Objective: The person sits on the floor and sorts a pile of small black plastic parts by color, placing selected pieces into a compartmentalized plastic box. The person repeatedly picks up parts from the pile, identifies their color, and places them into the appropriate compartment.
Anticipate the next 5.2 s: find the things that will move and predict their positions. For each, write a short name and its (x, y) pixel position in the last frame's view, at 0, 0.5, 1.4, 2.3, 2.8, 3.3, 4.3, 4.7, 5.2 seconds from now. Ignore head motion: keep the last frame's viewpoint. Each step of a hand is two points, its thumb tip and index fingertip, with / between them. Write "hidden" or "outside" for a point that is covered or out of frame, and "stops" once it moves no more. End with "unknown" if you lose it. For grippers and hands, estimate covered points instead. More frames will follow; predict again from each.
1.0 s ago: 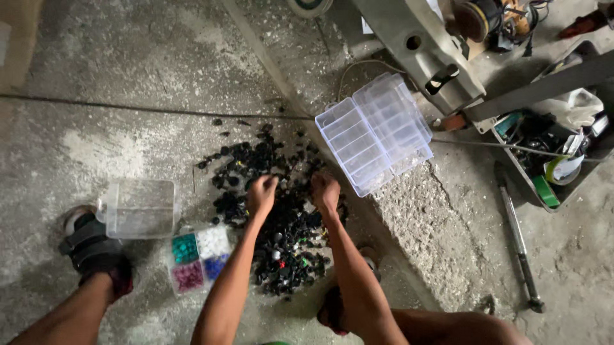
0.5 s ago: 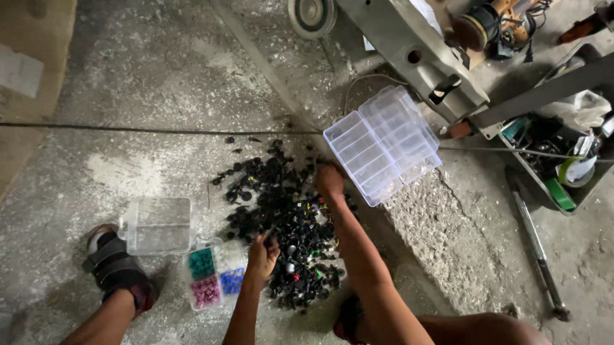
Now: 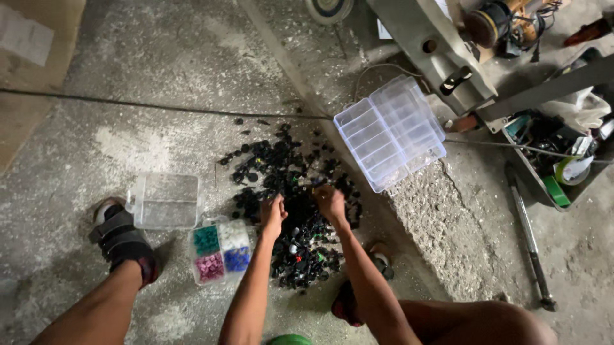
small blue plastic clip: hidden hidden hidden (311, 205) (313, 230) (300, 225) hidden hidden hidden
left hand: (281, 189)/(283, 196) (244, 200)/(247, 205) (251, 213)/(249, 215) (259, 212)/(257, 215) (260, 205)/(261, 209) (267, 200)/(265, 203) (222, 237)/(231, 236) (229, 239)/(232, 236) (284, 220)/(283, 214)
right hand: (312, 189)/(311, 188) (319, 172)/(322, 176) (311, 181)/(312, 182) (308, 202)/(309, 199) (307, 225)/(307, 225) (294, 220)/(292, 224) (265, 247)/(267, 244) (297, 247)/(301, 245) (341, 253)/(344, 250)

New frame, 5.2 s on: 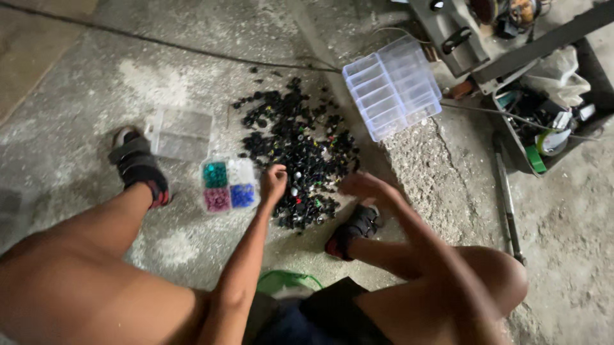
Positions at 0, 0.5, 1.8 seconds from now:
small whitish plastic clip: (297, 175) (323, 151) hidden
left hand: (288, 164)/(287, 159) (322, 148)/(322, 150) (299, 164)/(296, 162)
right hand: (338, 197)/(340, 197) (359, 283)/(358, 280) (343, 145)/(342, 146)

